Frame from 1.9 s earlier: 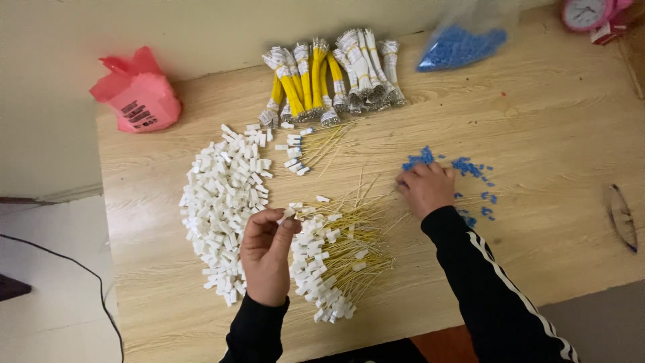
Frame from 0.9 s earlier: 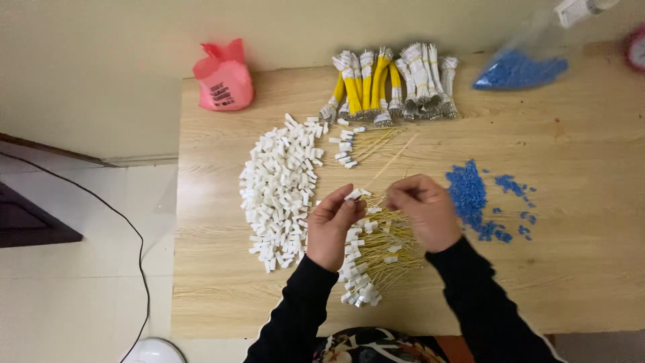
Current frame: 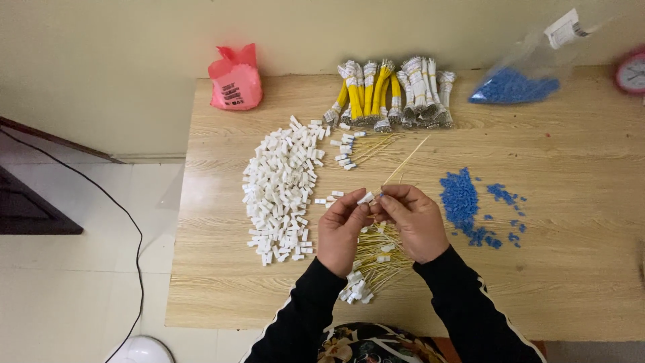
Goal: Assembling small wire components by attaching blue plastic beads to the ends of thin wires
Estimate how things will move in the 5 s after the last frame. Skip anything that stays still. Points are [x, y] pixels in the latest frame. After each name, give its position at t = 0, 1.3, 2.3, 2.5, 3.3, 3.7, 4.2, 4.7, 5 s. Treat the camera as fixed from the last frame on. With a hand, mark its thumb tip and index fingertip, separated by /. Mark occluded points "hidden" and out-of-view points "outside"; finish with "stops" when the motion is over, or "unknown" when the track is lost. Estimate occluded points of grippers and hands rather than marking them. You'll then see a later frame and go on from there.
small blue plastic bead: [379, 197] [378, 178] hidden hidden hidden hidden hidden hidden hidden
left hand: [366, 206]/[364, 192] [373, 185]/[372, 175] [354, 196]/[355, 187] [361, 200]/[362, 191] [370, 210]/[369, 204] [365, 210]/[364, 205] [379, 216]/[372, 207] stops
right hand: [383, 198]/[384, 191] [382, 189]/[380, 171] [480, 176]/[483, 177] [479, 176]/[484, 177] [426, 196]/[425, 184] [431, 207]/[432, 198] [434, 207]/[434, 199] [424, 209]/[421, 201] [412, 210]/[414, 202]

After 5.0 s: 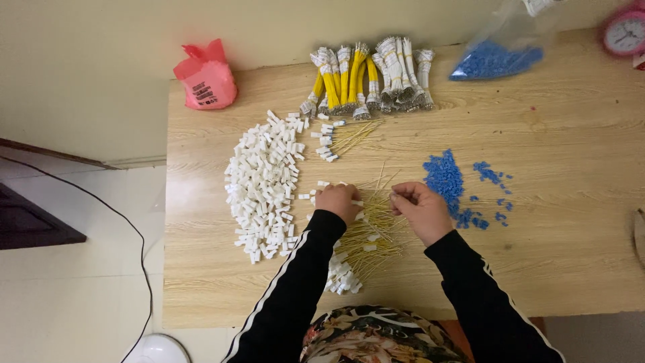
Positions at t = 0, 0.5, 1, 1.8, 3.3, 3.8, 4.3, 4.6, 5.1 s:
yellow wire with white connector: [377, 190] [379, 173] [386, 168] [388, 162] [360, 135] [351, 143] hidden hidden hidden
small blue plastic bead: [393, 195] [367, 187] [367, 192] [362, 182] [342, 142] [335, 155] hidden hidden hidden
left hand: [359, 208]/[357, 201] [348, 186]/[348, 180] [360, 200]/[366, 188] [354, 188]/[361, 179] [341, 146]/[344, 143] [330, 161]/[329, 150] [326, 190]/[328, 180] [326, 190]/[325, 186] [318, 200]/[320, 182]
right hand: [392, 199]/[394, 191] [368, 195]/[368, 183] [368, 195]/[369, 188] [372, 194]/[364, 179] [421, 155]/[423, 142] [430, 157]/[440, 154] [437, 149]/[445, 148] [412, 175]/[415, 166] [393, 187]/[391, 182]

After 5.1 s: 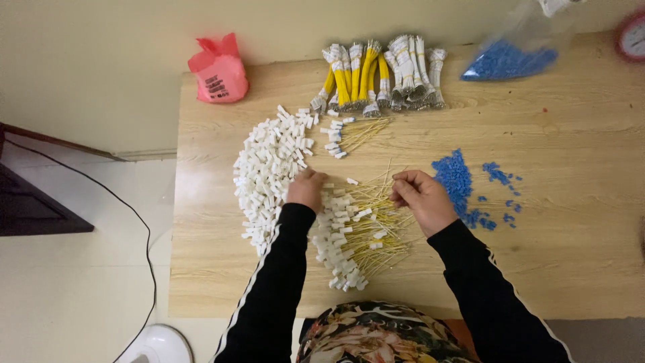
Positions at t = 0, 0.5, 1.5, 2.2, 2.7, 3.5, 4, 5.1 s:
yellow wire with white connector: hidden [349, 192] [368, 181] [375, 187] [386, 163] [384, 167] [355, 138] hidden
small blue plastic bead: hidden hidden [377, 190] [372, 183] [372, 184] [375, 173] hidden hidden
left hand: [324, 196]/[326, 178] [322, 209]/[326, 193] [345, 186]/[348, 175] [348, 190]/[353, 180] [362, 195]/[366, 184] [364, 177]/[366, 171] [334, 153]/[320, 138] [354, 181]/[353, 174]
right hand: [398, 183]/[397, 179] [388, 188]/[386, 182] [380, 188]/[373, 183] [372, 187]/[372, 181] [377, 186]/[377, 180] [386, 181]/[380, 169] [431, 172]/[436, 164] [431, 184]/[428, 174]

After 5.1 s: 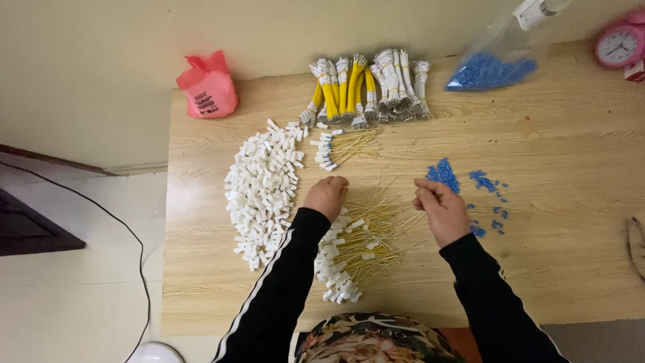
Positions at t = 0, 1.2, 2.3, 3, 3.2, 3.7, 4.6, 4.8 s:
yellow wire with white connector: [367, 189] [375, 176] [349, 150] hidden hidden hidden hidden hidden
small blue plastic bead: hidden [371, 199] [333, 165] hidden hidden hidden hidden hidden
left hand: [345, 190]/[345, 183] [367, 209]/[367, 196] [325, 166]/[323, 159] [321, 204]/[324, 193] [320, 204]/[322, 197] [353, 225]/[345, 213] [343, 203]/[339, 196] [333, 204]/[330, 199]
right hand: [421, 192]/[417, 182] [376, 201]/[373, 193] [428, 171]/[437, 164] [435, 165]/[441, 171] [433, 168]/[439, 174] [422, 187]/[427, 180] [423, 177]/[431, 173] [427, 173]/[433, 174]

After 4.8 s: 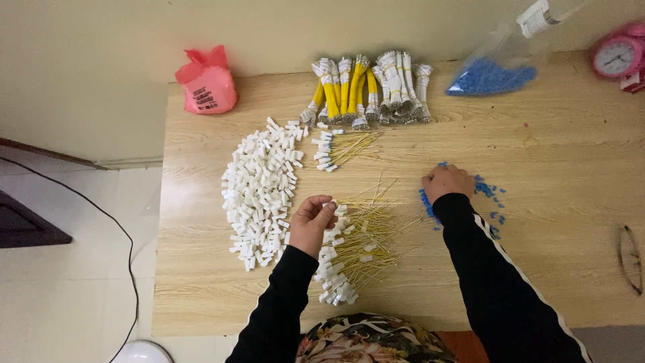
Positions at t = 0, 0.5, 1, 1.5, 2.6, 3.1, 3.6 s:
yellow wire with white connector: [363, 205] [365, 181] [398, 180] [386, 176] [391, 180] [375, 176] [345, 153]
small blue plastic bead: hidden [391, 193] [368, 199] [369, 195] [366, 193] [356, 177] hidden
left hand: [333, 205]/[330, 201] [331, 193]/[329, 188] [356, 206]/[355, 197] [366, 209]/[362, 198] [361, 204]/[360, 194] [354, 183]/[352, 174] [327, 165]/[323, 157]
right hand: [427, 177]/[433, 178] [393, 193]/[388, 184] [369, 205]/[370, 197] [374, 199]/[371, 194] [373, 200]/[371, 194] [383, 193]/[379, 182] [420, 188]/[419, 189]

